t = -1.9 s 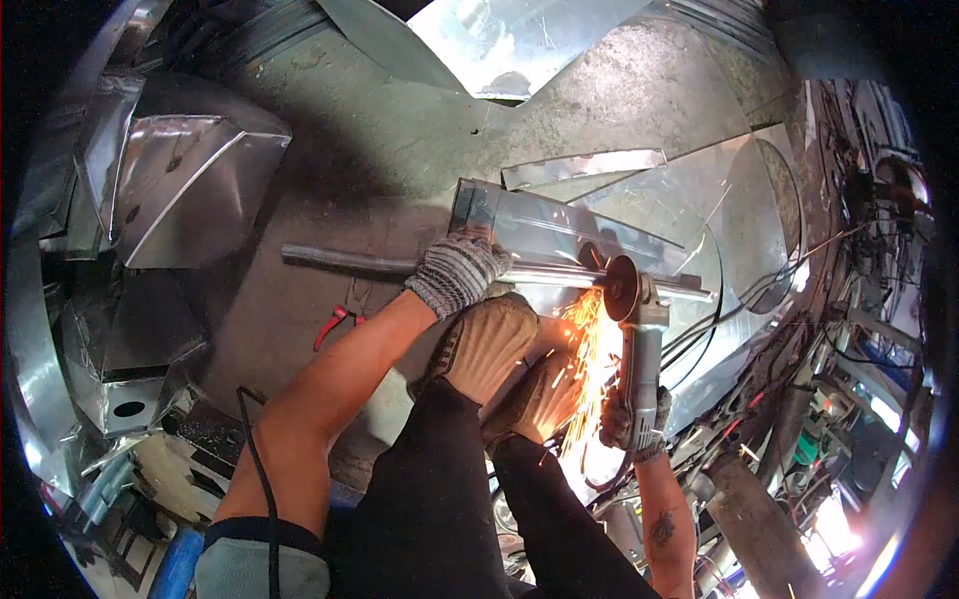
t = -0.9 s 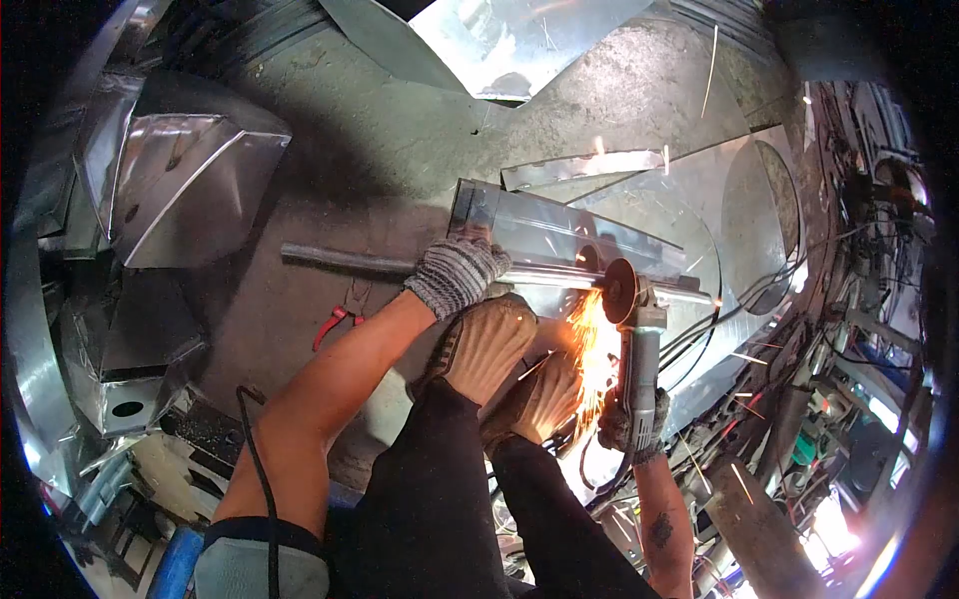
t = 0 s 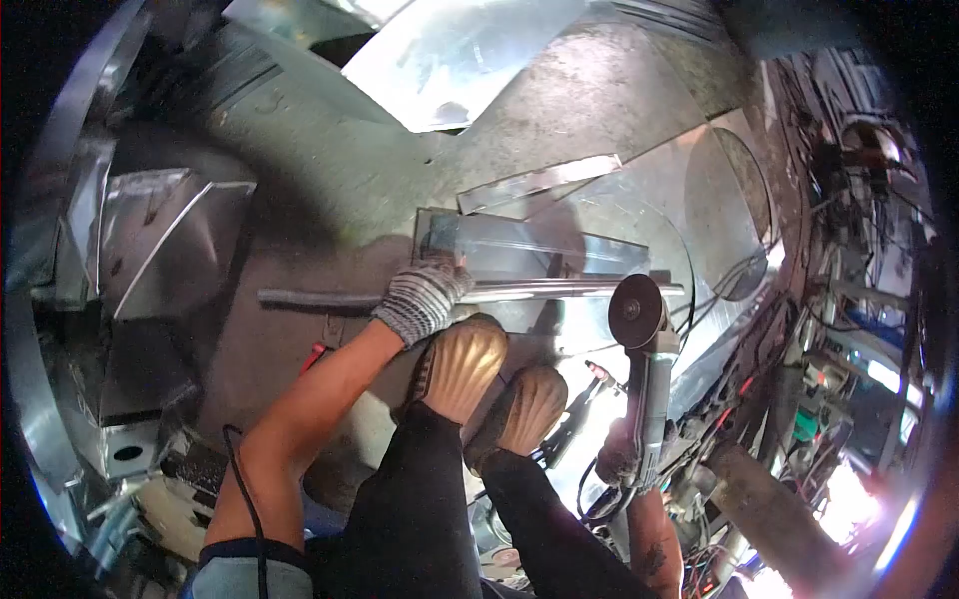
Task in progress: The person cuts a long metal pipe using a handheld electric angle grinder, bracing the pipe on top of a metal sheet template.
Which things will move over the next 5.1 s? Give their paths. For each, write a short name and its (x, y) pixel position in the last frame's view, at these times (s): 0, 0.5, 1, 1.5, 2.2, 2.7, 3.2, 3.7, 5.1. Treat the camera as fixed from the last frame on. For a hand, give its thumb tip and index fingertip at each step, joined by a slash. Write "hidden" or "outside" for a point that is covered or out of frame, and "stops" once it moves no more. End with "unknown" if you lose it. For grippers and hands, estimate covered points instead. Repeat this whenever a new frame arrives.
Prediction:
long steel pipe: (472, 295) (517, 298) (506, 334) (497, 338) (492, 340) (481, 342) stops
electric angle grinder: (647, 374) (661, 392) (646, 401) (631, 408) (630, 397) (628, 390) stops
left hand: (465, 304)/(462, 273) (488, 309)/(476, 303) (493, 357)/(479, 319) (480, 358)/(479, 325) (479, 351)/(483, 324) stops
right hand: (667, 413)/(621, 435) (692, 435)/(644, 456) (680, 432)/(629, 457) (666, 436)/(616, 457) (666, 423)/(622, 450) (659, 425)/(616, 446) (477, 409)/(509, 393) (460, 397)/(484, 368) (575, 386)/(585, 378)

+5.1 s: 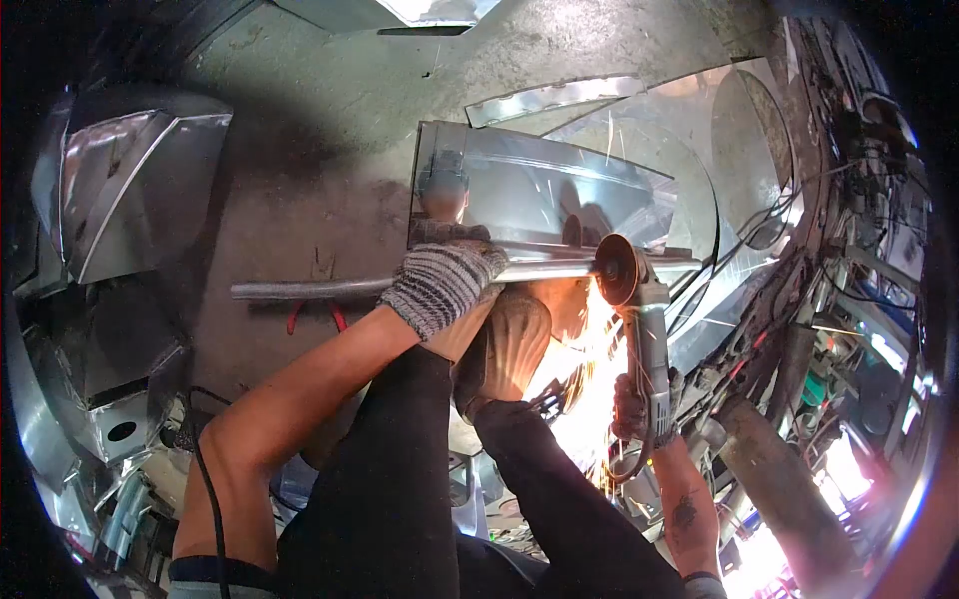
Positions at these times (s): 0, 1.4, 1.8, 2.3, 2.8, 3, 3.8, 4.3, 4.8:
right hand: (598, 324)/(609, 315) (472, 340)/(499, 300) (491, 324)/(505, 305) (482, 336)/(503, 303) (485, 320)/(498, 307) (494, 320)/(504, 309) (480, 332)/(501, 306) (489, 327)/(505, 306) (495, 322)/(509, 300)

